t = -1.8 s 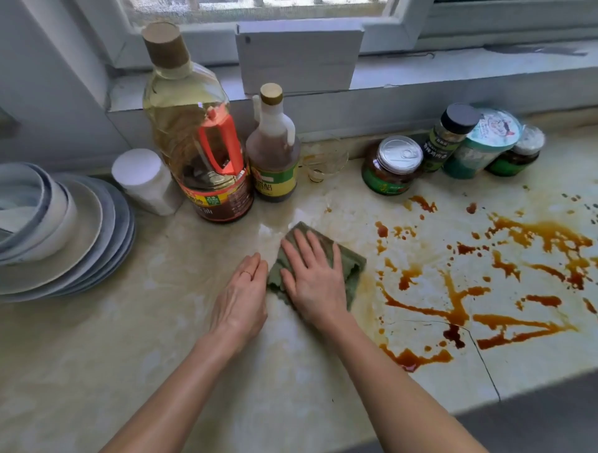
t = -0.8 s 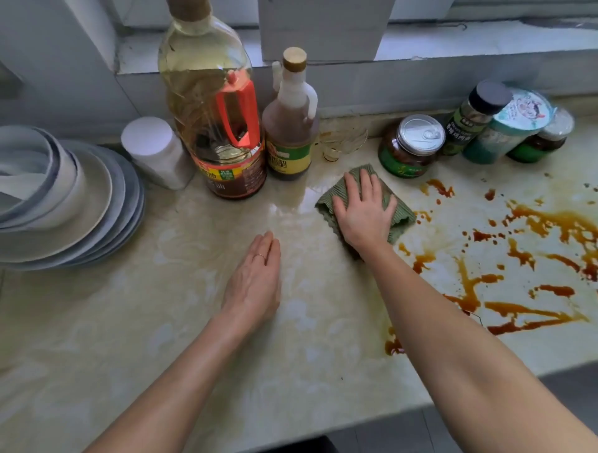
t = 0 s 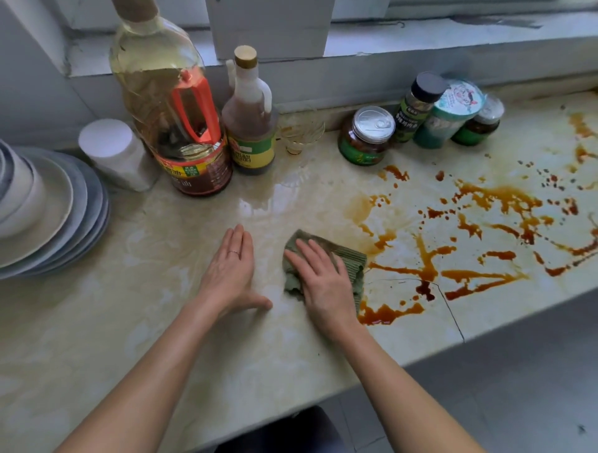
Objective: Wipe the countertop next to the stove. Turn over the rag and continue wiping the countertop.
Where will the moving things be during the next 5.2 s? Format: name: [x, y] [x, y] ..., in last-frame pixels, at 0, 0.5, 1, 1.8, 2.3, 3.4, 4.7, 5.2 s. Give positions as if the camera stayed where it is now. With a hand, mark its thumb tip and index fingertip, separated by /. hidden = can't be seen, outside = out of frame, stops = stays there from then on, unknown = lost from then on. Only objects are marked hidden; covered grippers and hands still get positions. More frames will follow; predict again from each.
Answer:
green ribbed rag: [326, 271] [341, 296] [342, 311] [356, 294] [348, 304] [334, 280] [313, 292] [321, 306]
left hand: [276, 301]/[246, 226] [266, 298]/[246, 226] [267, 297]/[255, 230] [285, 315]/[276, 266] [318, 286]/[315, 271] [317, 260]/[316, 253] [272, 261]/[276, 253] [287, 263]/[293, 256]
right hand: [303, 277]/[292, 251] [317, 298]/[309, 269] [317, 321]/[304, 292] [332, 295]/[315, 278] [385, 268]/[369, 272] [346, 252]/[359, 246] [285, 303]/[284, 268] [301, 317]/[297, 279]

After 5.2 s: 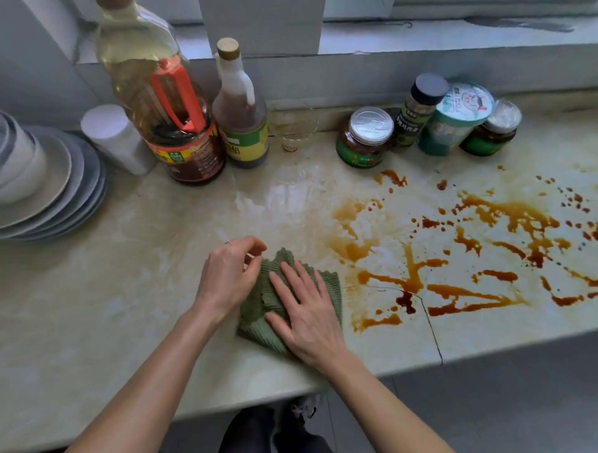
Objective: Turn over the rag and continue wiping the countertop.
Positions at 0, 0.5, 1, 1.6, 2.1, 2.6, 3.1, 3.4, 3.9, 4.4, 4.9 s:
green ribbed rag: [291, 303] [300, 320] [322, 295] [345, 308] [341, 303] [312, 227] [298, 302] [318, 304] [309, 311] [312, 322] [344, 320]
left hand: [259, 255]/[266, 249] [259, 259]/[268, 254] [253, 256]/[265, 248] [235, 258]/[249, 245] [321, 294]/[309, 278] [272, 254]/[280, 234] [236, 253]/[241, 244] [214, 257]/[221, 247] [212, 263]/[219, 247] [237, 272]/[248, 247] [251, 278]/[262, 241]
right hand: [268, 311]/[271, 273] [278, 322]/[277, 285] [293, 291]/[308, 256] [314, 314]/[315, 278] [356, 281]/[362, 260] [353, 232]/[352, 224] [254, 330]/[243, 295] [270, 309]/[270, 273] [261, 321]/[260, 282] [263, 331]/[270, 289] [307, 337]/[300, 302]

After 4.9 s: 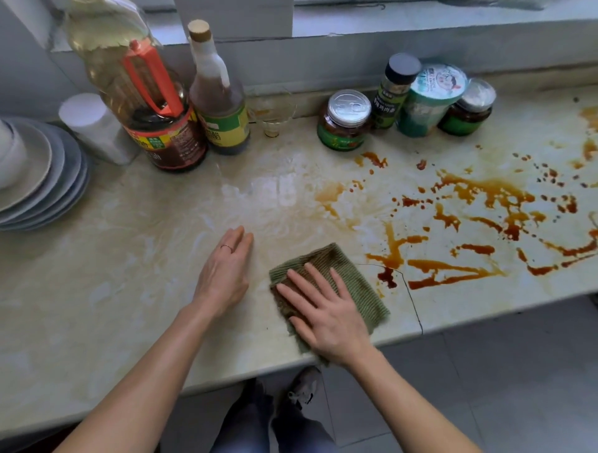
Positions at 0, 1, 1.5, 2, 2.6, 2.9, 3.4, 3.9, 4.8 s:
green ribbed rag: [327, 296] [328, 253] [307, 231] [294, 217] [300, 181] [303, 192] [327, 192] [351, 202] [356, 249]
left hand: [235, 260]/[245, 223] [236, 268]/[248, 224] [237, 246]/[249, 226] [243, 229]/[236, 199] [234, 215]/[233, 182] [241, 224]/[239, 198] [254, 215]/[252, 179] [253, 213]/[250, 176] [256, 217]/[252, 183]
right hand: [292, 314]/[284, 281] [293, 263]/[286, 236] [277, 240]/[266, 215] [258, 220]/[259, 193] [271, 172]/[272, 157] [270, 185]/[276, 167] [298, 188]/[305, 166] [324, 186]/[337, 166] [323, 241]/[332, 215]

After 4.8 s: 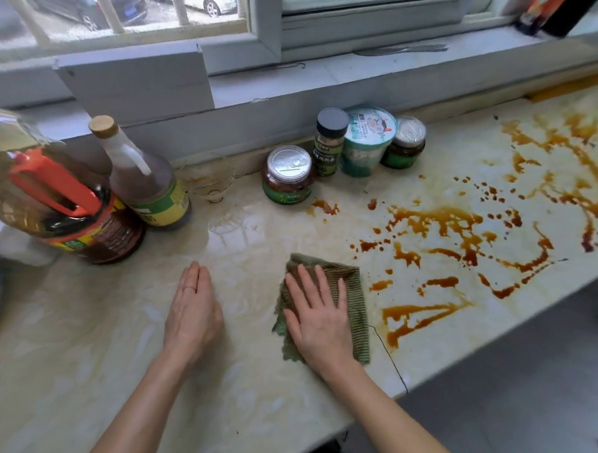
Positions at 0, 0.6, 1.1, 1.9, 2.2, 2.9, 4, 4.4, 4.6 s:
green ribbed rag: [323, 309] [349, 317] [365, 317] [384, 292] [367, 319] [336, 282] [339, 229] [362, 221] [357, 226]
left hand: [208, 297]/[199, 260] [253, 296]/[247, 259] [257, 297]/[250, 262] [264, 302]/[250, 264] [269, 302]/[251, 264] [269, 302]/[250, 262] [289, 281]/[284, 255] [288, 281]/[283, 257] [284, 279]/[281, 252]
right hand: [287, 308]/[292, 276] [313, 321]/[307, 290] [330, 320]/[323, 288] [351, 303]/[340, 273] [345, 348]/[320, 323] [302, 286]/[299, 255] [308, 223]/[313, 206] [332, 211]/[343, 196] [326, 217]/[336, 201]

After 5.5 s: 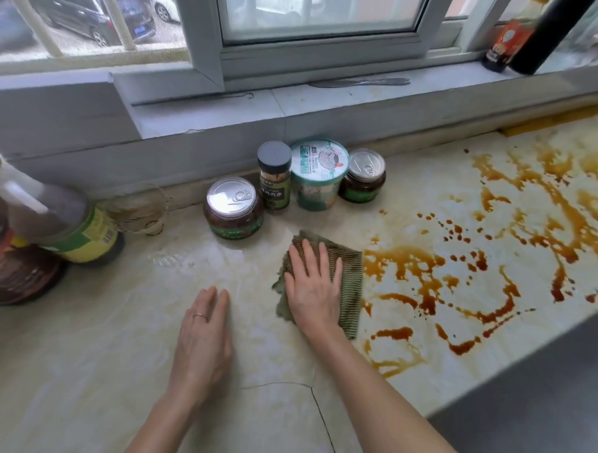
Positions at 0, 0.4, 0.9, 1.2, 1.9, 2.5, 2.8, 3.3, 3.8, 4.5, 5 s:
green ribbed rag: [320, 283] [316, 301] [307, 330] [310, 294] [336, 300] [324, 347] [363, 328] [376, 360] [400, 361] [397, 348] [392, 311]
left hand: [220, 324]/[221, 287] [220, 325]/[220, 289] [221, 327]/[219, 290] [220, 327]/[219, 290] [214, 326]/[217, 285] [224, 324]/[219, 287] [250, 339]/[252, 299] [268, 366]/[260, 325] [287, 372]/[273, 332] [288, 364]/[272, 328] [285, 370]/[275, 328]
right hand: [287, 274]/[293, 251] [279, 295]/[288, 265] [269, 343]/[263, 306] [271, 291]/[277, 258] [320, 297]/[307, 272] [288, 358]/[288, 320] [336, 332]/[331, 301] [346, 375]/[335, 341] [378, 384]/[359, 352] [371, 368]/[352, 337] [365, 325]/[350, 297]

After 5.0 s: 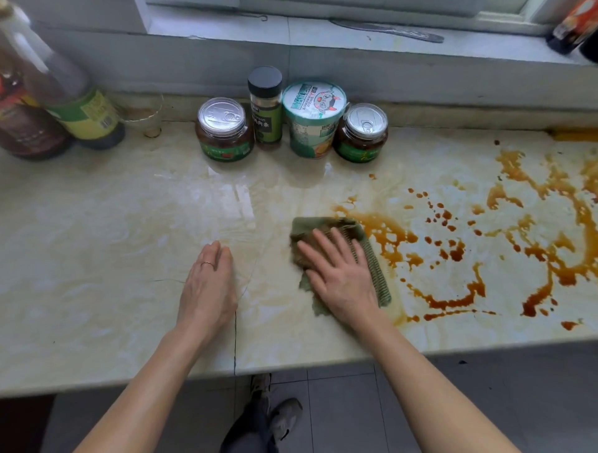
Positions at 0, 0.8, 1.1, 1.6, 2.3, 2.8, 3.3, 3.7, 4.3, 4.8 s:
green ribbed rag: [340, 264] [323, 248] [327, 253] [337, 226] [356, 197] [395, 203] [355, 234] [352, 250] [373, 248] [396, 290]
left hand: [219, 277]/[222, 241] [234, 269]/[240, 244] [246, 255]/[252, 227] [273, 228]/[271, 203] [266, 237]/[270, 208] [276, 238]/[272, 205] [281, 236]/[274, 200] [278, 237]/[272, 200] [275, 237]/[271, 201] [284, 239]/[282, 206]
right hand: [309, 268]/[305, 241] [288, 254]/[289, 224] [292, 252]/[300, 223] [304, 224]/[308, 204] [328, 180]/[335, 160] [365, 187]/[372, 170] [323, 236]/[317, 212] [319, 259]/[310, 232] [339, 249]/[334, 224] [360, 303]/[350, 272]

